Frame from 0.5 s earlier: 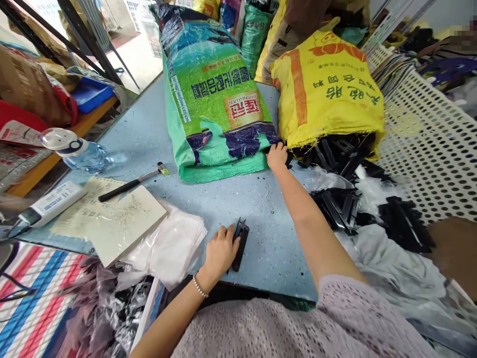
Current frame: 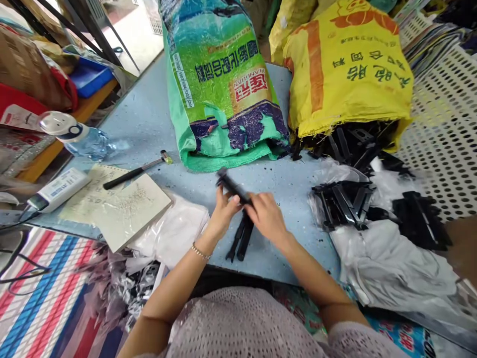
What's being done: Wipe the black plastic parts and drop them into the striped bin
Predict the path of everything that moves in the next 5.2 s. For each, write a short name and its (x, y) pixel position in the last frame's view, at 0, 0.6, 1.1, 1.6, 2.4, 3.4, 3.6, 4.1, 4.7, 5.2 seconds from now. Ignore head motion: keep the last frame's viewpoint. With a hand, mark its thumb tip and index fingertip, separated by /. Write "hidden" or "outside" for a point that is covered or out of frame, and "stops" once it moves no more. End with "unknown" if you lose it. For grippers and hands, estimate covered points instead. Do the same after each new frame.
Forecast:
black plastic part: (233, 188) (215, 240) (217, 223) (240, 243) stops
black plastic part: hidden hidden hidden hidden (210, 263) (227, 242) (232, 245) stops
black plastic part: hidden hidden hidden hidden hidden hidden (272, 151) (223, 222) (209, 218) (227, 240)
green woven sack: (224, 82) (224, 82) (224, 82) (224, 82) (224, 82) (224, 82) (224, 82) (224, 82) (224, 82) (219, 71)
left hand: (236, 199)/(229, 187) (214, 204)/(231, 215) (214, 202)/(219, 205) (231, 221)/(224, 204) (217, 205)/(219, 201) (227, 224)/(224, 217) (223, 219)/(223, 211) (226, 203)/(228, 200) (210, 206)/(209, 205) (228, 223)/(227, 215)
right hand: (249, 203)/(247, 198) (225, 204)/(228, 206) (226, 226)/(233, 238) (294, 159)/(293, 162) (227, 199)/(232, 215) (270, 143)/(272, 139) (268, 156)/(270, 148) (236, 210)/(236, 202) (240, 204)/(240, 208) (223, 117)/(224, 108)

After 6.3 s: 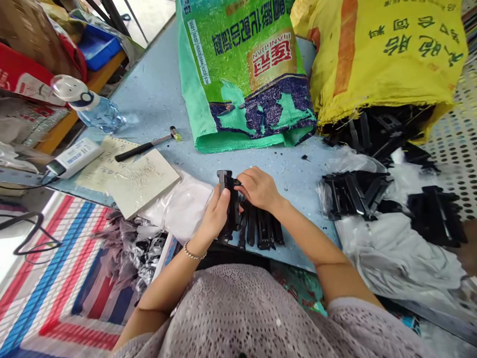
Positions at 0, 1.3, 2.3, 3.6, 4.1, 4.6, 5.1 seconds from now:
black plastic part: hidden (242, 192) (242, 192) (242, 192) (242, 192) (242, 192) (232, 198)
black plastic part: (228, 203) (231, 203) (216, 207) (208, 200) (212, 223) (140, 280) hidden
small clear plastic bag: hidden hidden (184, 206) (177, 207) (185, 205) (143, 275) hidden
right hand: (233, 189)/(235, 183) (234, 227)/(232, 207) (224, 226)/(214, 220) (218, 217)/(209, 216) (225, 220)/(213, 238) (230, 219)/(228, 209) (243, 206)/(242, 200)

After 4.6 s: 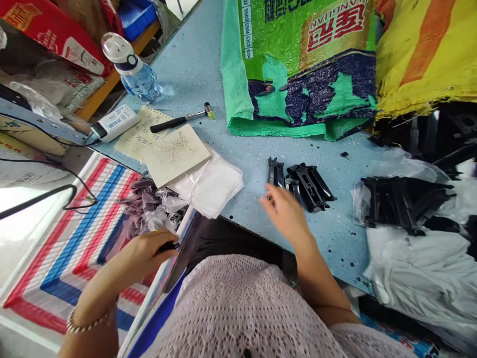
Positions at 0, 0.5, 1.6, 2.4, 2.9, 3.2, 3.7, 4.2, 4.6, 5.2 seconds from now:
black plastic part: (294, 188) (294, 188) (294, 188) (294, 188) (294, 188) (293, 199) (274, 194) (234, 180) (228, 204) (178, 237)
black plastic part: (276, 174) (260, 185) (229, 175) (227, 198) (170, 247) hidden hidden hidden hidden hidden
small clear plastic bag: (215, 186) (215, 186) (212, 188) (218, 186) (183, 240) hidden hidden hidden hidden hidden
small clear plastic bag: hidden hidden hidden hidden (216, 187) (216, 187) (220, 184) (212, 188) (217, 185) (169, 212)
right hand: (259, 205)/(257, 195) (270, 195)/(268, 189) (230, 189)/(228, 188) (234, 204)/(235, 209) (243, 222)/(235, 218) (296, 208)/(298, 202) (274, 206)/(270, 202) (238, 192)/(234, 193) (235, 207)/(233, 213) (277, 200)/(272, 191)

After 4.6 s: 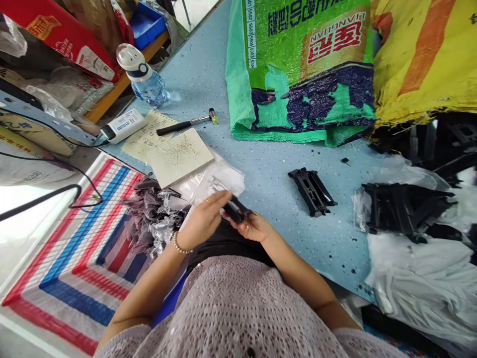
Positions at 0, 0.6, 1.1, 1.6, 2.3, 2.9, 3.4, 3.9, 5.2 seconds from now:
black plastic part: (308, 192) (308, 192) (308, 192) (304, 191) (270, 183) (237, 195) (233, 187) (225, 193) hidden
black plastic part: (230, 204) (180, 235) hidden hidden hidden hidden hidden hidden hidden
small clear plastic bag: (220, 187) (172, 213) hidden hidden hidden hidden hidden hidden hidden
left hand: (217, 210)/(234, 193) (176, 233)/(180, 235) (157, 217)/(159, 217) unknown
right hand: (236, 209)/(234, 215) (278, 203)/(273, 194) (289, 199)/(286, 191) (307, 196)/(305, 187) (277, 196)/(278, 187) (251, 211)/(248, 196) (237, 195)/(233, 188) (229, 244)/(215, 232) (314, 196)/(310, 191)

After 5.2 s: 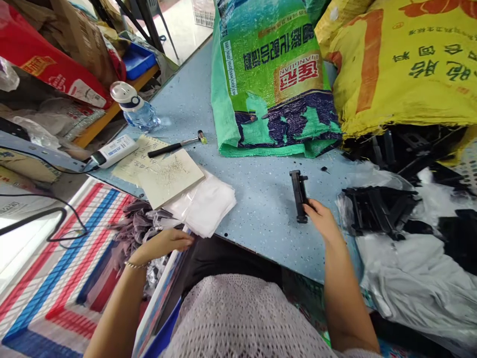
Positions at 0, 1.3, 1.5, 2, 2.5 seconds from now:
black plastic part: (300, 196) (224, 208) (216, 203) hidden hidden
right hand: (301, 204)/(298, 200) (228, 212)/(220, 222) (227, 219)/(225, 217) (242, 217)/(238, 214) (251, 211)/(246, 209)

